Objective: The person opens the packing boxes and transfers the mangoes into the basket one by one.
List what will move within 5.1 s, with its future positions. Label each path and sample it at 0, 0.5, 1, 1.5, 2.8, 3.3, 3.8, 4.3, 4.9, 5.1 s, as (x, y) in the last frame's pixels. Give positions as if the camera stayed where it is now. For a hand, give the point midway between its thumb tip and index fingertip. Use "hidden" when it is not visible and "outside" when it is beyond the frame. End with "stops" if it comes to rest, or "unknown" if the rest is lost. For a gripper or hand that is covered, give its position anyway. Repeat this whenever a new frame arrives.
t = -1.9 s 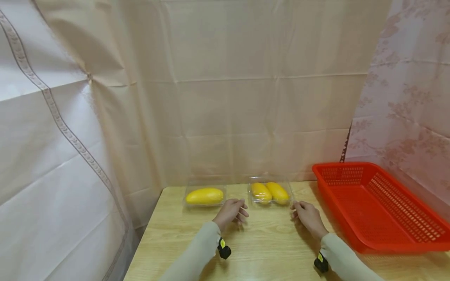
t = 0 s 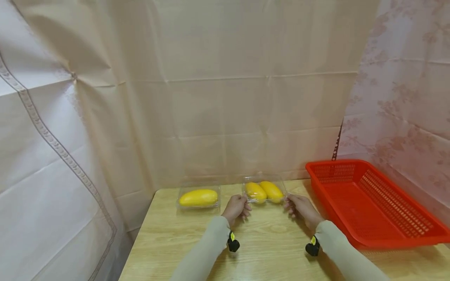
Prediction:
clear plastic clamshell box: (264, 191) (264, 192) (265, 193) (265, 196) (266, 209) (263, 221) (258, 234) (256, 241) stops
yellow mango: (272, 192) (272, 192) (273, 194) (273, 198) (274, 211) (272, 223) (268, 236) (266, 244) stops
left hand: (248, 200) (250, 199) (250, 201) (249, 205) (247, 223) (242, 237) (236, 254) (232, 261) stops
right hand: (286, 197) (285, 198) (286, 201) (288, 205) (292, 221) (292, 235) (290, 251) (289, 258) stops

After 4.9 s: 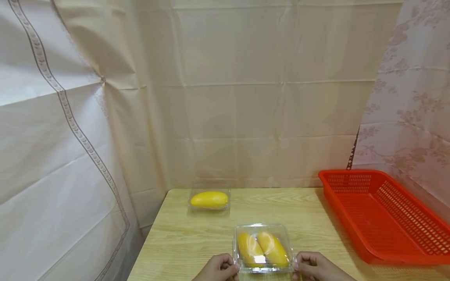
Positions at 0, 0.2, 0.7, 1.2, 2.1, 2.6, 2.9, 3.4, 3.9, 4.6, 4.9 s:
right hand: (296, 268) (297, 269) (301, 266) (293, 265) (280, 262) (269, 264) (263, 265) (255, 270) (251, 274) (247, 272) (248, 269)

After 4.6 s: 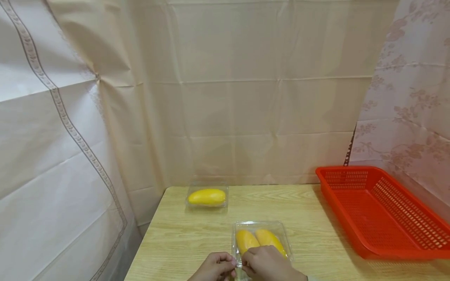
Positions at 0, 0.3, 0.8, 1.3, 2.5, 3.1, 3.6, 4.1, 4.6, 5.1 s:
right hand: (245, 268) (245, 266) (247, 268) (247, 267) (241, 259) (246, 255) (245, 259) stops

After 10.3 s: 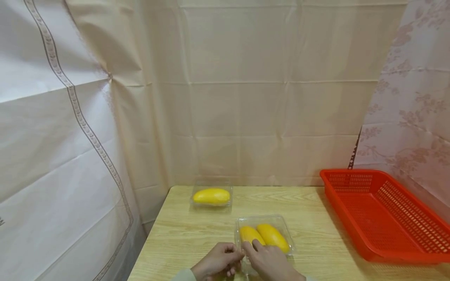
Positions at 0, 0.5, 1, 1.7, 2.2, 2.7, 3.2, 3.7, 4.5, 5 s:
clear plastic clamshell box: (264, 238) (262, 238) (260, 237) (260, 236) (255, 235) (257, 232) stops
left hand: (244, 256) (242, 257) (240, 256) (240, 256) (234, 255) (236, 257) stops
right hand: (251, 255) (268, 247) (277, 246) (277, 247) (290, 236) (281, 256) (285, 260) (285, 253) (282, 230) (283, 230)

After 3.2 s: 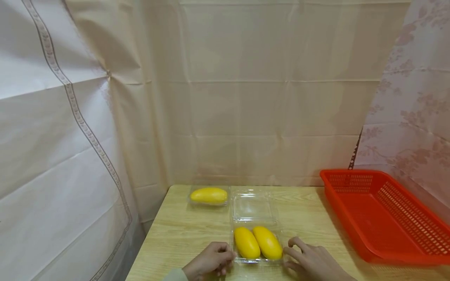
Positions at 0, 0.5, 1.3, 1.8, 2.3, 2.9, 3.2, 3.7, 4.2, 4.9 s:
right hand: (284, 261) (283, 253) (281, 230) (282, 230) (282, 231) (282, 228) (278, 233) (268, 242) stops

